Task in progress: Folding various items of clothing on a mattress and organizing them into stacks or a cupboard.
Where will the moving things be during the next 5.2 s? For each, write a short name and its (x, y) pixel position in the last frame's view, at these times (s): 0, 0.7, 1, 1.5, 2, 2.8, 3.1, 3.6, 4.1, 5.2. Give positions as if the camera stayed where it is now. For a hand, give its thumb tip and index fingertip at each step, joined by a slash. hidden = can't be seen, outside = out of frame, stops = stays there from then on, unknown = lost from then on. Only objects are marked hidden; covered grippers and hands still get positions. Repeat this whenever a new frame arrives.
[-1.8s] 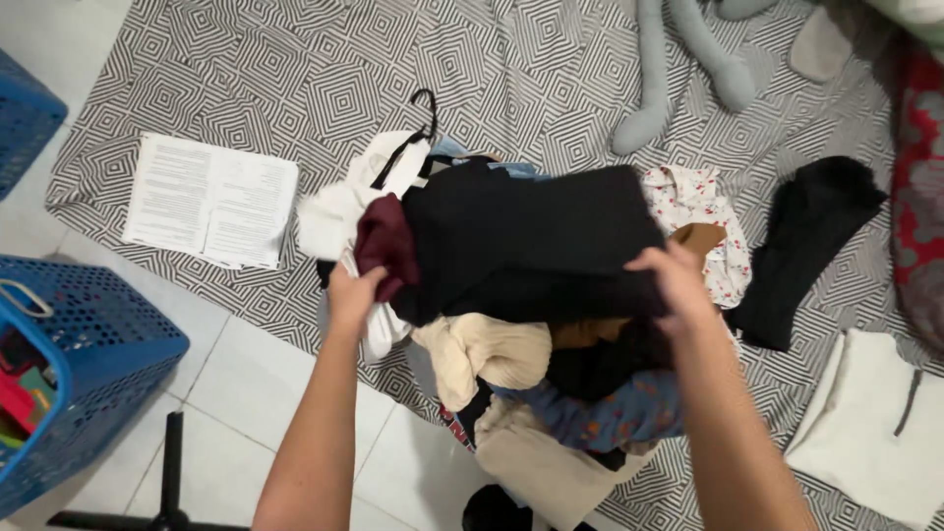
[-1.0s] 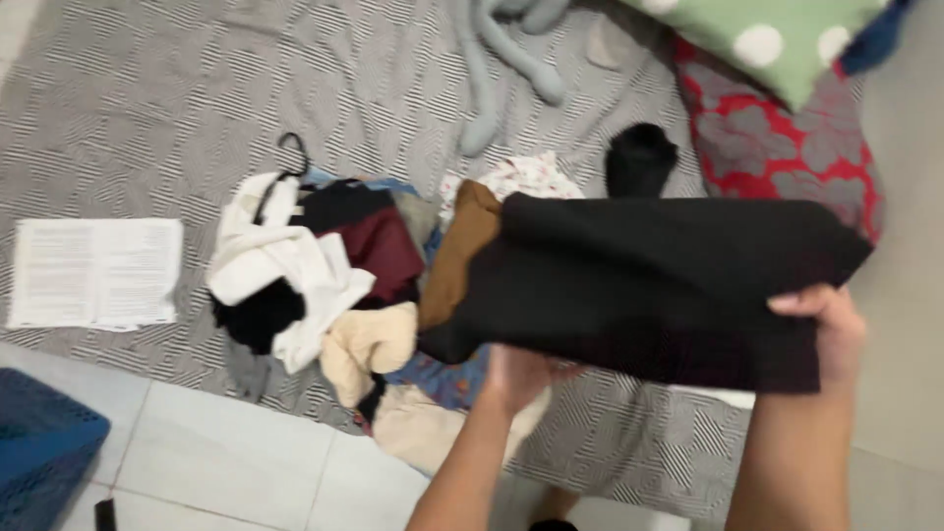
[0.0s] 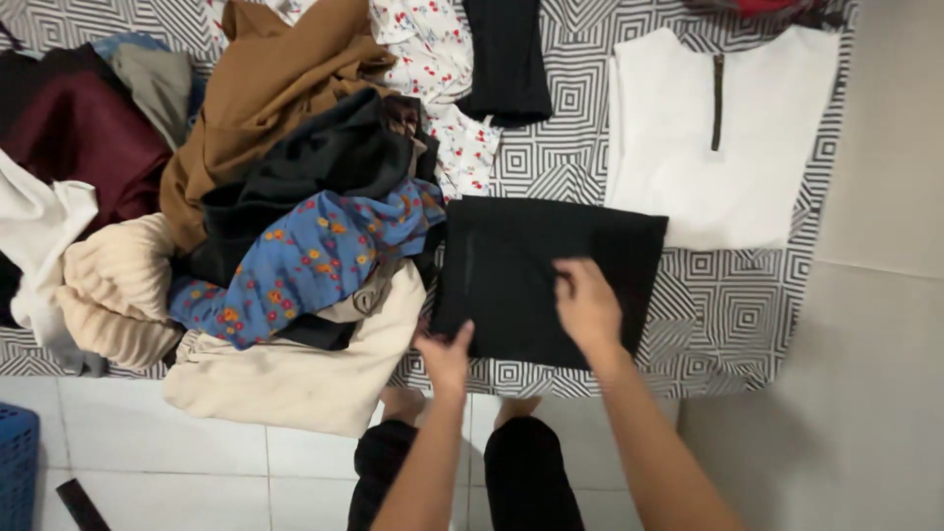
black folded garment: (543, 280) (520, 270) (520, 279) (520, 287) (519, 265) (524, 258) (531, 258) (613, 327) (699, 381) hidden
black satin garment: (302, 177) (302, 177) (302, 177) (302, 177) (302, 177) (302, 177) (302, 177) (302, 177) (302, 177) (310, 284)
left hand: (467, 320)/(428, 317) (433, 322)/(417, 325) (457, 338)/(449, 328) (461, 247)/(483, 248) (440, 263)/(424, 264) (480, 249)/(464, 230) (460, 238)/(441, 214) (519, 355)/(511, 338) (529, 367)/(513, 366) (171, 352)/(170, 345)
right hand: (560, 282)/(557, 264) (511, 188)/(515, 168) (598, 291)/(616, 283) (556, 415)/(498, 373) (586, 328)/(579, 295) (597, 302)/(608, 286) (591, 301)/(625, 293) (665, 336)/(676, 317) (616, 358)/(630, 337) (331, 468)/(337, 436)

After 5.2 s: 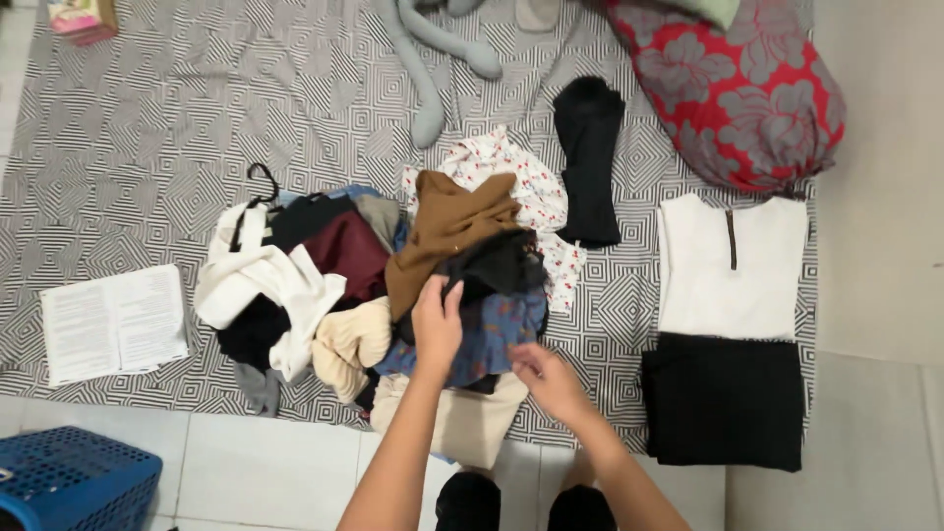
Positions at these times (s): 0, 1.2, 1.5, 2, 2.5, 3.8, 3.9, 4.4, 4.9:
black satin garment: (490, 268) (533, 234) outside (629, 142) (555, 199) outside outside (459, 249) (487, 242)
left hand: (458, 283)/(448, 285) (497, 270)/(498, 237) (508, 289)/(523, 243) outside (555, 128)/(542, 124) unknown
right hand: (514, 366)/(512, 353) (646, 76)/(595, 88) unknown

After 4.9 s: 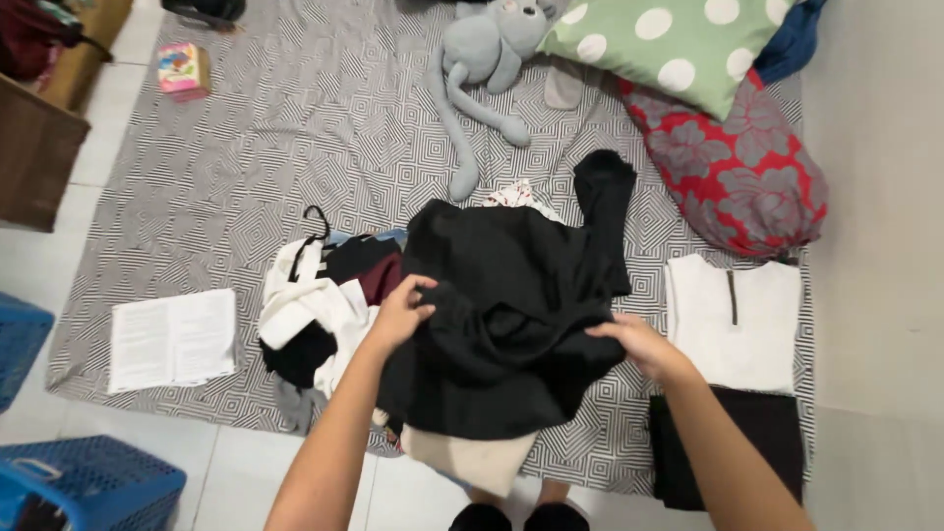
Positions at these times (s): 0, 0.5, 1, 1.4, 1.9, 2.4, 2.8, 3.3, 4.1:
black satin garment: (501, 317) (498, 268) (491, 240) (483, 252) (489, 204) (440, 114) (431, 298) (429, 282) (430, 289)
left hand: (432, 311)/(431, 286) (413, 270)/(393, 277) (364, 259)/(366, 259) (300, 266)/(309, 255) (241, 145)/(244, 145) (104, 83)/(122, 83) (249, 369)/(262, 368) (278, 249)/(284, 245) (458, 301)/(449, 274)
right hand: (592, 329)/(582, 320) (571, 301)/(576, 319) (600, 340)/(595, 337) (656, 300)/(671, 272) (670, 182)/(676, 168) (691, 163)/(700, 138) (613, 336)/(619, 313) (578, 271)/(582, 265) (570, 302)/(574, 307)

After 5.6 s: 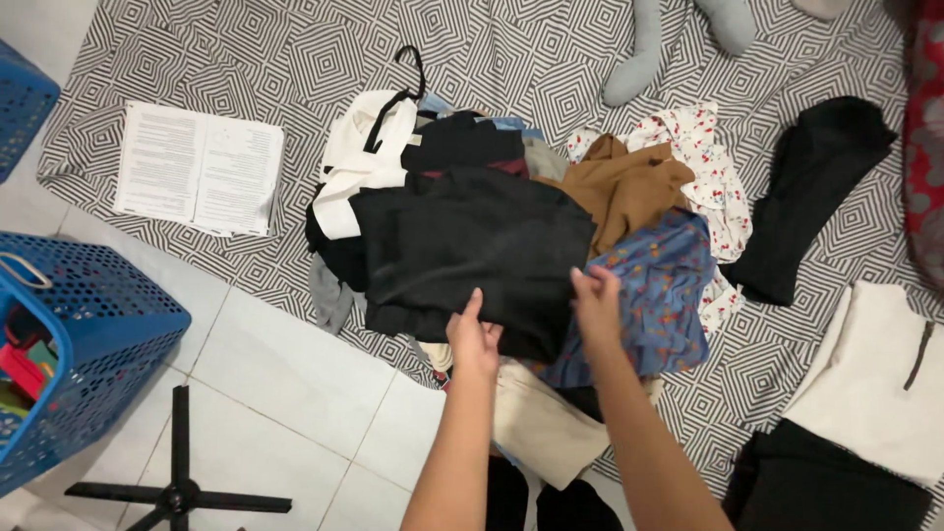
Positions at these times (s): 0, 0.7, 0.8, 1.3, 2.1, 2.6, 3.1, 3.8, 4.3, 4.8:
black satin garment: (472, 258) (476, 270) (503, 287) (699, 373) (770, 424) (759, 404) (776, 409) (764, 392) (791, 385) (762, 386)
left hand: (468, 292)/(478, 288) (481, 362)/(489, 345) (497, 367)/(508, 351) (578, 395)/(599, 388) (681, 399)/(694, 404) (651, 372)/(649, 367) (693, 382)/(665, 379) (747, 349)/(754, 336) (809, 385)/(786, 380) (676, 360)/(663, 351)
right hand: (580, 275)/(595, 267) (548, 256)/(534, 250) (574, 289)/(547, 273) (930, 480)/(864, 425) (874, 446)/(840, 436) (814, 421)/(824, 422) (714, 446)/(713, 415) (719, 424)/(711, 426) (787, 446)/(776, 425) (721, 446)/(730, 434)

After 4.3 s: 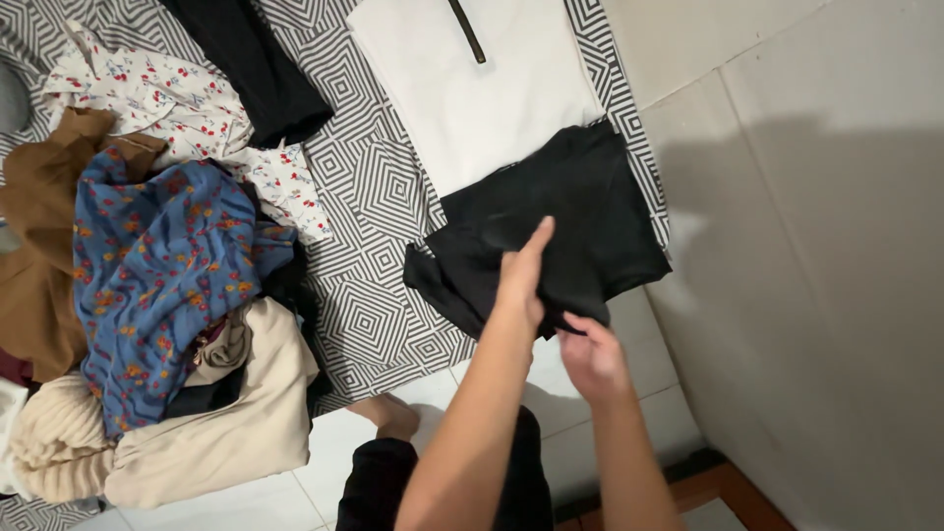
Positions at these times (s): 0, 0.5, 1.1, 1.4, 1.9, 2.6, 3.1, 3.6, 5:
black satin garment: (546, 229) (556, 235) (557, 213) (549, 217) (569, 219) (593, 263) (622, 342) stops
black zip jacket with white stripe: hidden hidden hidden hidden hidden (204, 444) (204, 444) (204, 444) (201, 414)
bunch of blue floral, batik and khaki clothes: (170, 273) (170, 273) (170, 273) (170, 273) (170, 273) (170, 273) (170, 273) (170, 273) (47, 308)
left hand: (547, 223)/(544, 223) (451, 266)/(438, 263) (494, 276)/(472, 255) (518, 249)/(504, 247) (526, 274)/(530, 241) (481, 299)/(490, 296) (168, 454)/(259, 418) (190, 519)/(205, 508) (179, 421)/(181, 384)
right hand: (572, 314)/(556, 290) (538, 341)/(544, 319) (528, 241)/(519, 210) (590, 211)/(572, 196) (557, 262)/(547, 231) (539, 343)/(530, 317) (471, 417)/(449, 407) (262, 511)/(256, 509) (31, 313)/outside

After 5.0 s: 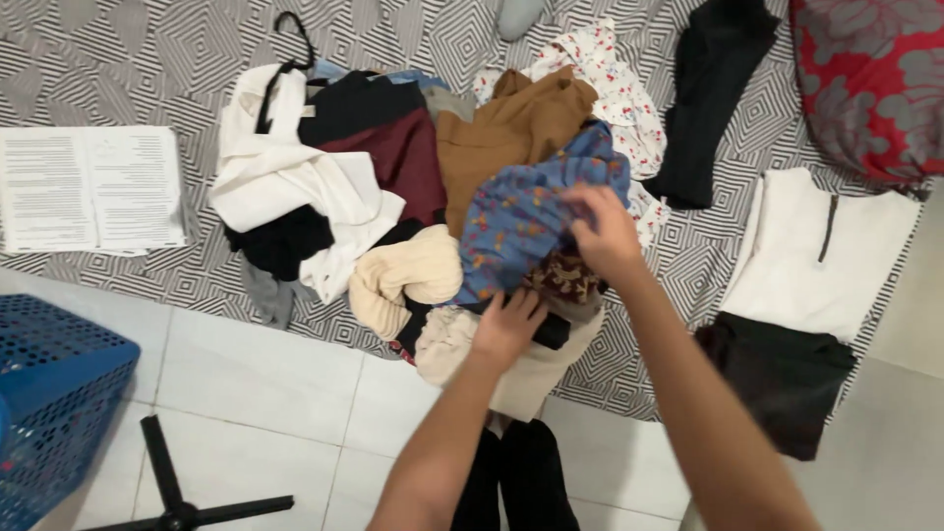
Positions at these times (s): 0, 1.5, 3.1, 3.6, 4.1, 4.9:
black zip jacket with white stripe: (546, 327) (574, 289) (583, 371) hidden hidden hidden
bunch of blue floral, batik and khaki clothes: (534, 218) (549, 168) (602, 351) (602, 351) hidden hidden
left hand: (528, 326)/(544, 301) (557, 222)/(531, 189) (466, 391)/(477, 375) unknown
right hand: (576, 222)/(566, 200) (606, 305)/(632, 261) (654, 342)/(652, 313) unknown

